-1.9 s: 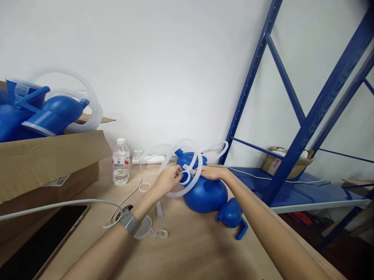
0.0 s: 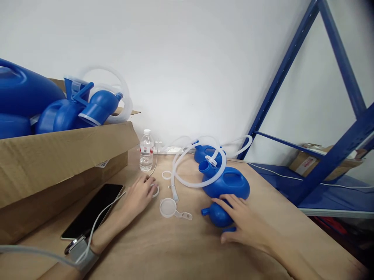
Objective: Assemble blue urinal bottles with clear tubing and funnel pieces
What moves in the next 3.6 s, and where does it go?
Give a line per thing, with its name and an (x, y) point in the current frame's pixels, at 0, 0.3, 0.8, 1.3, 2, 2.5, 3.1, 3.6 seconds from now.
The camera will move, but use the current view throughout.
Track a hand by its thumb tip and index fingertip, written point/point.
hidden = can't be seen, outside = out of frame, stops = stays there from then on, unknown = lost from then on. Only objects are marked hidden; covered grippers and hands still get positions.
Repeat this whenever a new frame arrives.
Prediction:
blue funnel piece with handle: (220, 214) (194, 204) (197, 199) (199, 202) (201, 193) (198, 193) (199, 212) (205, 210)
white plastic ring: (154, 191) (151, 191) (151, 191) (156, 190) (187, 192) (179, 192) (186, 201) (194, 195)
left hand: (155, 184)/(156, 185) (174, 223)/(177, 204) (165, 208)/(175, 196) (159, 193)/(160, 187) (185, 196)/(188, 177) (183, 196)/(180, 174) (197, 215)/(196, 183) (198, 215)/(194, 179)
right hand: (220, 240)/(211, 199) (194, 227)/(186, 190) (197, 205)/(194, 184) (206, 198)/(200, 183) (212, 192)/(200, 191) (207, 208)/(195, 187) (199, 230)/(188, 199) (211, 214)/(190, 200)

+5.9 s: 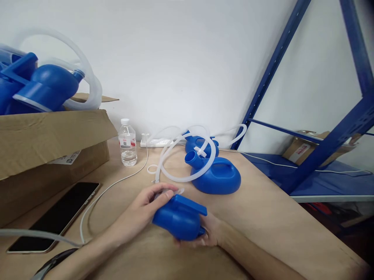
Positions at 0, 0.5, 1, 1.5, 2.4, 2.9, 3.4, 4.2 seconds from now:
blue funnel piece with handle: (178, 219) (167, 200) (177, 211) (180, 213) stops
clear round lid with tab: (163, 195) (149, 199) (162, 219) (166, 227) (169, 233) (169, 233) (168, 231) (167, 230)
left hand: (171, 189)/(175, 186) (162, 178)/(159, 173) (175, 197)/(177, 194) (176, 201)/(179, 200) (178, 203)/(173, 216) (177, 204)/(170, 217) (177, 206)/(171, 215) (176, 209)/(173, 214)
right hand: (177, 192)/(167, 224) (174, 216)/(177, 179) (182, 194)/(183, 197) (172, 208)/(185, 198) (178, 204)/(186, 200) (177, 206)/(184, 200) (179, 204)/(184, 197) (180, 207)/(186, 201)

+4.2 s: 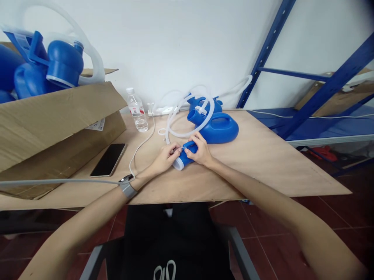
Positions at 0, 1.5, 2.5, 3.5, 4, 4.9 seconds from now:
blue urinal bottle: (217, 128) (217, 128) (217, 128) (221, 127) (203, 134) (201, 134)
blue funnel piece with handle: (187, 154) (188, 147) (188, 143) (199, 174) stops
coiled clear tube with cap: (190, 114) (190, 114) (184, 117) (173, 119) stops
white plastic ring: (162, 131) (162, 131) (155, 128) (168, 121) (176, 116) (177, 117)
clear round lid with tab: (178, 163) (178, 152) (177, 145) (181, 170) stops
left hand: (182, 149)/(180, 154) (166, 143)/(172, 142) (161, 126)/(160, 126) (163, 119)/(162, 115) (181, 118)/(181, 110) (182, 122)/(179, 111)
right hand: (184, 148)/(189, 145) (185, 142)/(186, 133) (190, 139)/(192, 130) (213, 127)/(216, 113) (195, 130)/(195, 119) (193, 131)/(193, 118)

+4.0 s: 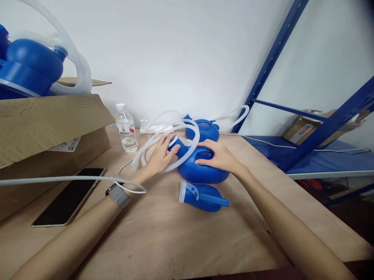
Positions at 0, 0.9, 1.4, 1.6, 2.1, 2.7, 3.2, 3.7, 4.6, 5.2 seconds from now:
coiled clear tube with cap: (170, 145) (170, 145) (170, 145) (170, 145) (170, 145) (169, 146) (168, 146) (167, 147) (168, 149) (163, 152)
left hand: (179, 145)/(179, 134) (179, 149)/(176, 135) (179, 149)/(175, 135) (178, 149)/(176, 135) (178, 148)/(177, 137) (171, 132)/(180, 137) (168, 135)/(175, 136) (166, 142)/(179, 144) (170, 137)/(177, 139) (166, 143)/(177, 142)

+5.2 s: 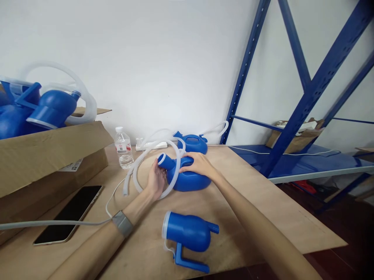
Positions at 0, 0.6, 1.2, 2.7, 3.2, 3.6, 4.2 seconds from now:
coiled clear tube with cap: (156, 166) (153, 167) (153, 167) (159, 161) (158, 162) (163, 167) (163, 168)
white plastic ring: (161, 159) (161, 159) (161, 159) (161, 159) (160, 162) (164, 165) (163, 168)
left hand: (158, 158)/(168, 157) (158, 158)/(167, 156) (158, 155)/(166, 156) (138, 169)/(140, 164) (160, 148)/(163, 148) (186, 150)/(183, 153) (186, 155)/(184, 156)

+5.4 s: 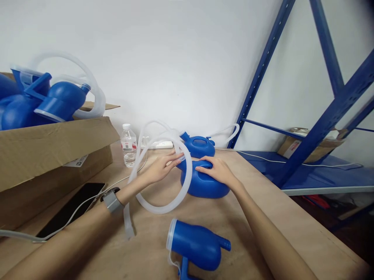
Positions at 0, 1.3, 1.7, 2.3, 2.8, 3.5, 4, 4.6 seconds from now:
coiled clear tube with cap: (162, 173) (166, 173) (162, 177) (160, 181) (162, 181) (162, 180) (165, 177) (166, 176)
left hand: (181, 159)/(187, 156) (184, 156)/(184, 152) (180, 160)/(184, 153) (181, 168)/(182, 156) (182, 168)/(184, 156) (182, 162)/(184, 154) (194, 149)/(192, 153) (190, 151)/(191, 153)

